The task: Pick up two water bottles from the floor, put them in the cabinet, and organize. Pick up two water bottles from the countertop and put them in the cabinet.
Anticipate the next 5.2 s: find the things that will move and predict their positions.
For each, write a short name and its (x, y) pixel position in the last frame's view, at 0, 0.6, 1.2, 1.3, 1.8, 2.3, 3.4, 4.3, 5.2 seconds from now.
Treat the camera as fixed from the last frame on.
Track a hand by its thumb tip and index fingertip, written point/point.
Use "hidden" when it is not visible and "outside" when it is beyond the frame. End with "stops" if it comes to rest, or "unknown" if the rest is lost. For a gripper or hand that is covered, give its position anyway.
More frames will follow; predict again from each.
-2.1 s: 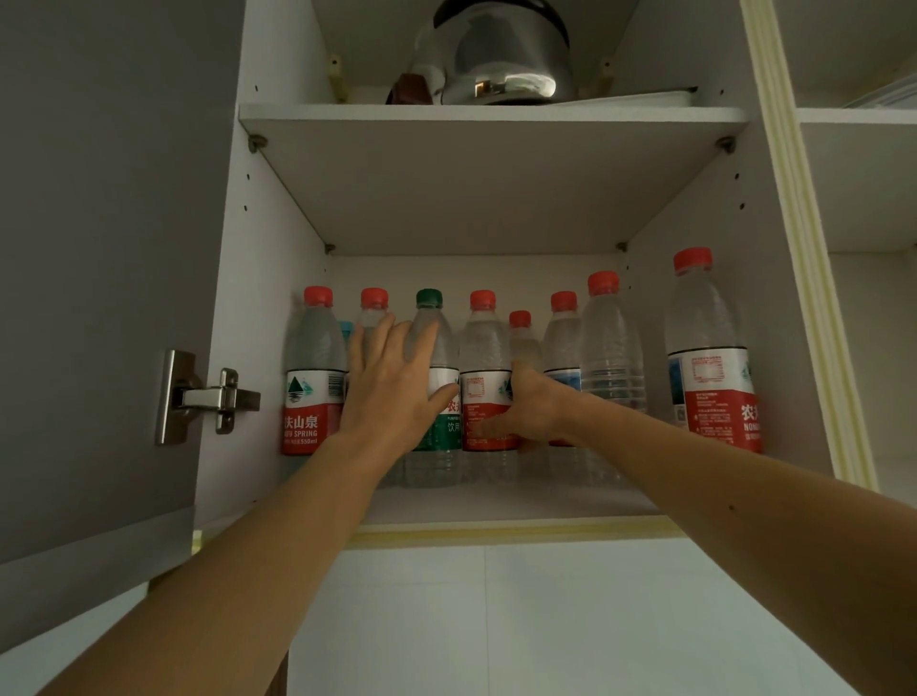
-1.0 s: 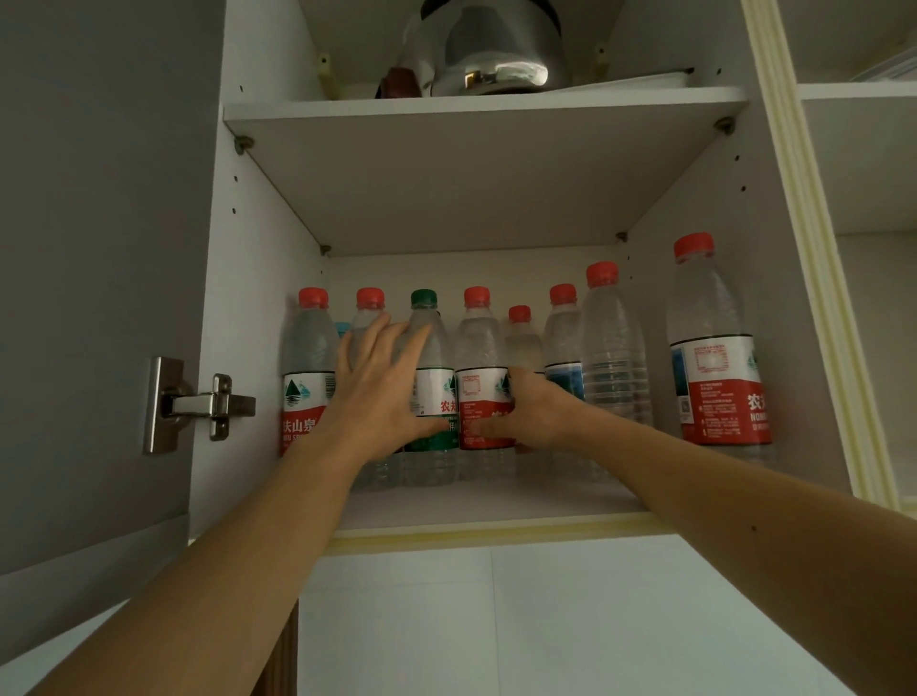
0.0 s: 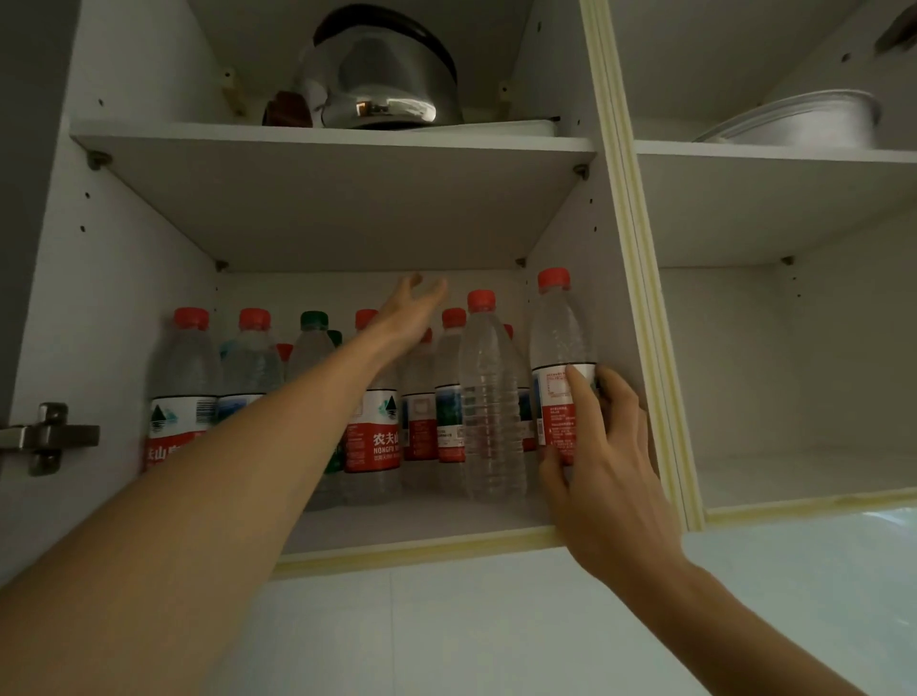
red-capped bottle with red and white label: (562, 380) (566, 378) (567, 378) (567, 377) (567, 378) (538, 387) (531, 395) (533, 387) (533, 387)
red-capped bottle with landscape picture label: (451, 402) (442, 398) (429, 404) stops
left hand: (444, 277)/(421, 275) (454, 302)/(454, 302) (446, 310)/(432, 313) (441, 310)/(430, 313) (485, 290)/(466, 257) (498, 368)/(499, 293) (491, 415)/(488, 314) (545, 445)/(543, 480) outside
right hand: (544, 438)/(568, 369) (548, 436)/(569, 369) (548, 437)/(566, 373) (547, 437)/(565, 373) (540, 439)/(566, 371) (525, 448)/(552, 400) (523, 452)/(553, 408) (677, 540)/(669, 592) outside

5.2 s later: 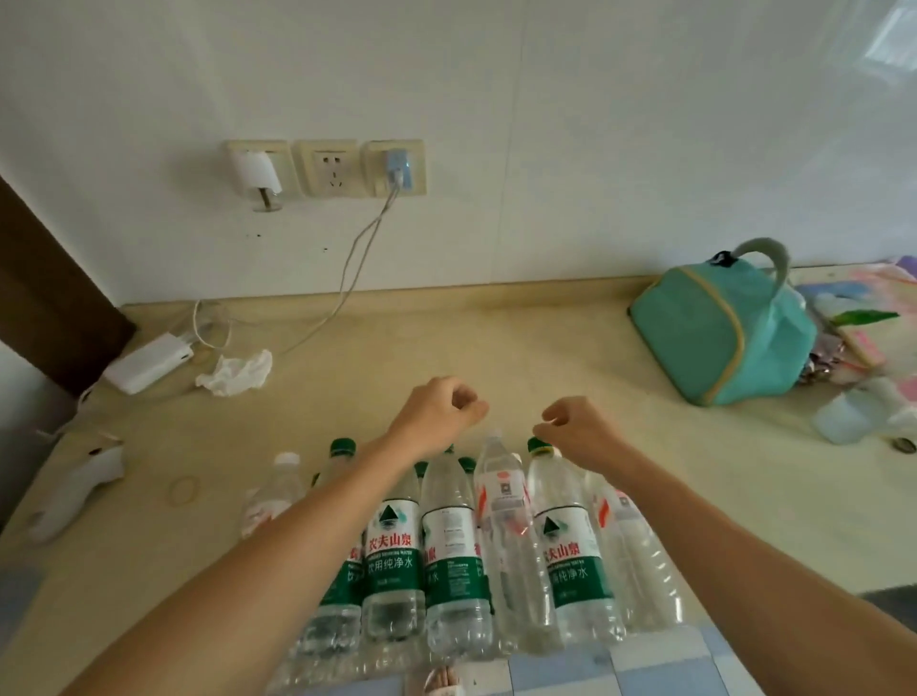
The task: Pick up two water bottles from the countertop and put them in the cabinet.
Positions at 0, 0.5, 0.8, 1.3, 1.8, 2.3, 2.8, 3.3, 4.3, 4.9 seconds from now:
white-capped bottle with red and white label: (513, 542) (510, 542) (517, 455) (528, 352) (522, 363) (505, 366) (490, 316) outside outside outside
green-capped bottle with green label and yellow neck ring: (569, 542) (568, 542) (580, 448) (586, 353) (587, 370) (570, 377) (595, 315) outside outside outside
left hand: (489, 403)/(479, 399) (521, 436)/(510, 439) (535, 362)/(531, 360) (540, 313)/(532, 296) (541, 332)/(531, 307) (536, 385)/(496, 350) (528, 339)/(485, 303) outside unknown
right hand: (532, 427)/(542, 420) (531, 443)/(539, 454) (567, 367)/(568, 357) (574, 336)/(581, 309) (572, 353)/(580, 324) (554, 409)/(569, 374) (570, 355)/(595, 321) outside unknown

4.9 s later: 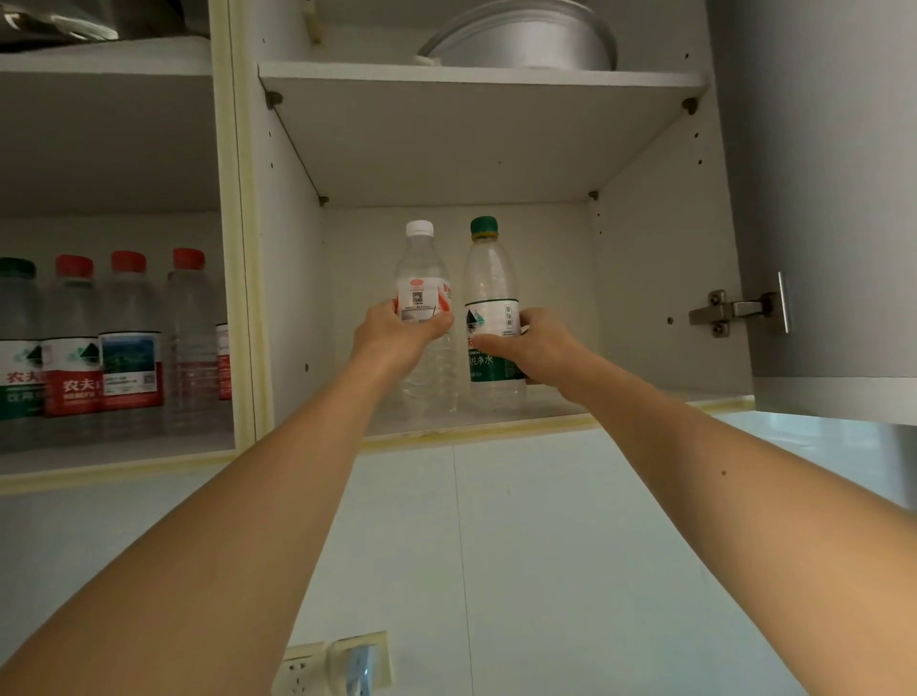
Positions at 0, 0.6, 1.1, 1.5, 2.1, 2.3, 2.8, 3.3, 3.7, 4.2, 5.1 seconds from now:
left hand: (453, 312)/(432, 309) (403, 313)/(403, 308) (368, 651)/(372, 657) outside outside outside outside outside outside outside outside
right hand: (472, 338)/(491, 330) (489, 343)/(496, 329) outside/(442, 694) outside outside outside outside outside outside outside outside

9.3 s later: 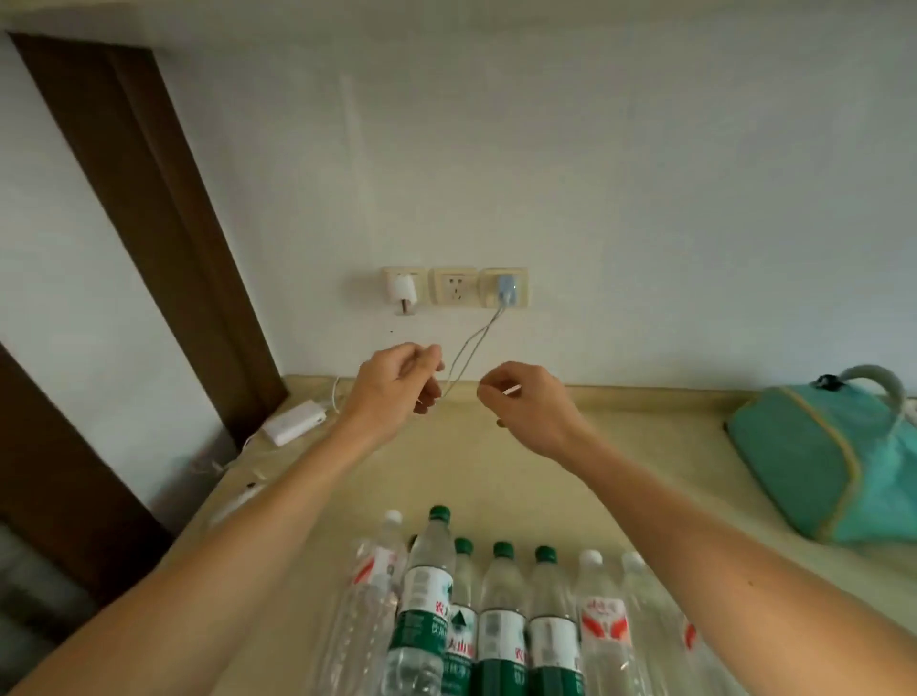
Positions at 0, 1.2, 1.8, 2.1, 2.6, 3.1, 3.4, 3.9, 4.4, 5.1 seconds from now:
white-capped bottle with red and white label: (364, 603) (368, 617) (427, 467) (463, 451) (474, 454) (473, 463) (473, 463) (488, 409) (616, 119) outside
green-capped bottle with green and white label: (424, 600) (424, 599) (473, 463) (510, 457) (517, 455) (529, 464) (530, 462) (575, 418) (874, 123) outside
left hand: (434, 350)/(439, 375) (400, 503)/(399, 512) (443, 404)/(444, 391) (477, 424)/(472, 407) (486, 434)/(478, 415) (498, 487)/(466, 453) (497, 482)/(463, 456) (509, 443)/(476, 406) (631, 203)/(577, 131) outside
right hand: (482, 387)/(479, 388) (435, 509)/(435, 523) (498, 412)/(502, 395) (526, 432)/(526, 414) (522, 438)/(527, 412) (510, 501)/(534, 461) (511, 498)/(537, 459) (545, 454)/(582, 419) (738, 229)/(831, 168) outside

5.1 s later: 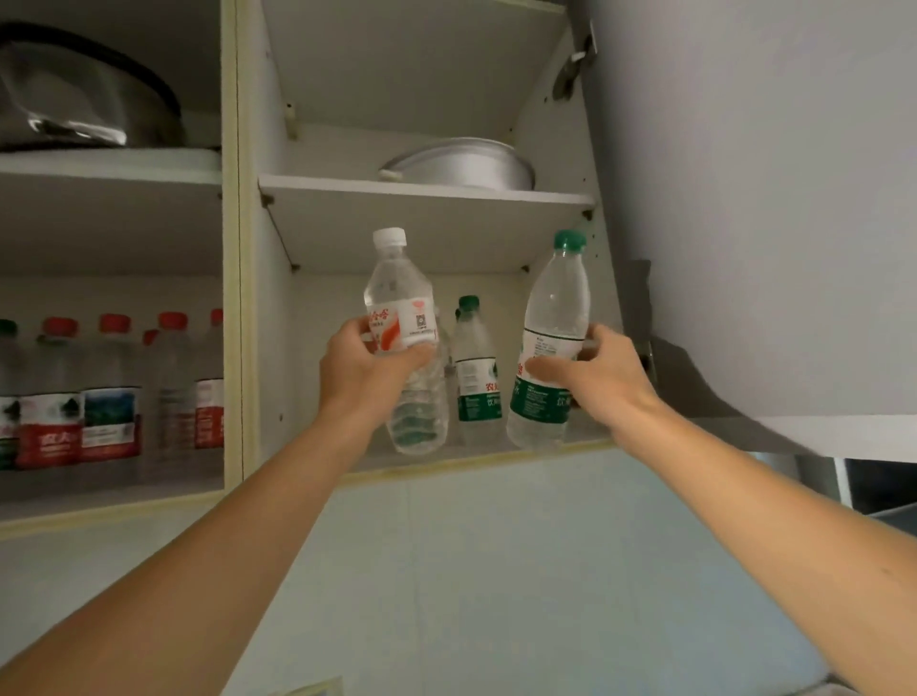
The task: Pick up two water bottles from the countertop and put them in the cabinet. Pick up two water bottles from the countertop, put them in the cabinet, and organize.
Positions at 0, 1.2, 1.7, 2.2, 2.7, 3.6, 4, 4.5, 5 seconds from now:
white-capped bottle with red and white label: (404, 342) (457, 370) (474, 369) (481, 371) (483, 372) hidden hidden hidden hidden
green-capped bottle with green and white label: (550, 344) (525, 367) (535, 365) (537, 366) (538, 368) hidden hidden hidden hidden
left hand: (431, 339)/(396, 320) (485, 377)/(447, 356) (498, 378)/(455, 355) (507, 377)/(463, 358) (496, 365)/(480, 361) outside outside outside outside
right hand: (526, 361)/(555, 332) (508, 377)/(522, 365) (522, 377)/(533, 368) (526, 378)/(538, 368) (542, 377)/(551, 367) outside outside outside outside

